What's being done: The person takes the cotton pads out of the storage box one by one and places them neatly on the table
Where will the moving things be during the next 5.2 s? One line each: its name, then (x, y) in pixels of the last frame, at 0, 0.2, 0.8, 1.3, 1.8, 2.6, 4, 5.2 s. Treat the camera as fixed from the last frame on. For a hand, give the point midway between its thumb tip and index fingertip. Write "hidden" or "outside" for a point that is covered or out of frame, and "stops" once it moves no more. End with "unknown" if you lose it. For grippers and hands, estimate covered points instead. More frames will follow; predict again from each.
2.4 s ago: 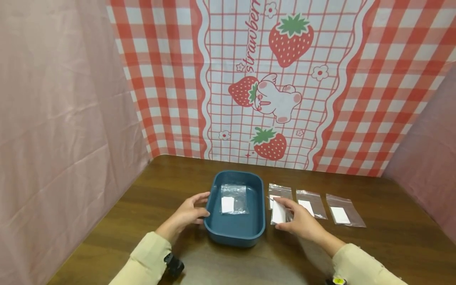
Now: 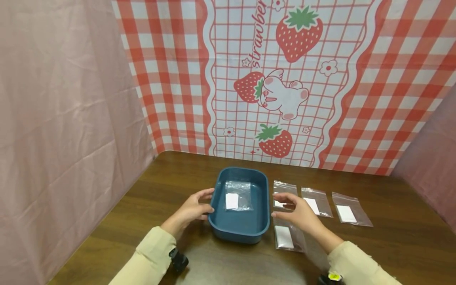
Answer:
clear zip bag with white cotton pad: (238, 196) (238, 196) (238, 196) (238, 196) (238, 196) (234, 197) (239, 186) (300, 217)
right hand: (276, 204) (272, 197) (261, 181) (248, 173) (237, 170) (236, 199) (241, 187) (296, 218)

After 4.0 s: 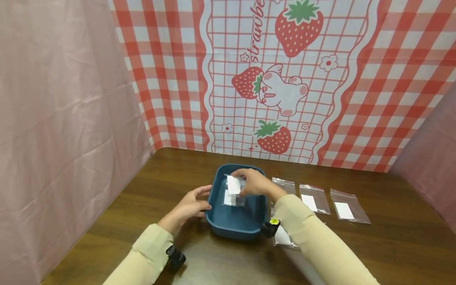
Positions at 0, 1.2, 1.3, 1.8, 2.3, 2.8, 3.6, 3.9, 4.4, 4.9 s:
clear zip bag with white cotton pad: (237, 185) (295, 217) (301, 221) (324, 238) (323, 240) (323, 242) (328, 232) stops
right hand: (239, 185) (294, 216) (301, 220) (322, 239) (321, 243) (317, 240) (300, 211) (291, 202) (273, 187) (257, 177)

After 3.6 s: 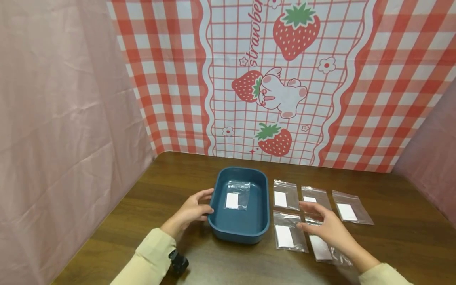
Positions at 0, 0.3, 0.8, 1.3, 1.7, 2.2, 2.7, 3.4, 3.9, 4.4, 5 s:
clear zip bag with white cotton pad: (237, 196) (237, 196) (237, 196) (237, 196) (237, 196) (237, 196) (237, 196) (233, 197) (233, 194) (232, 187) (231, 179)
right hand: (302, 212) (292, 203) (274, 189) (258, 179) (249, 172) (243, 168) (235, 177) (237, 200) (238, 196) (236, 187) (235, 180)

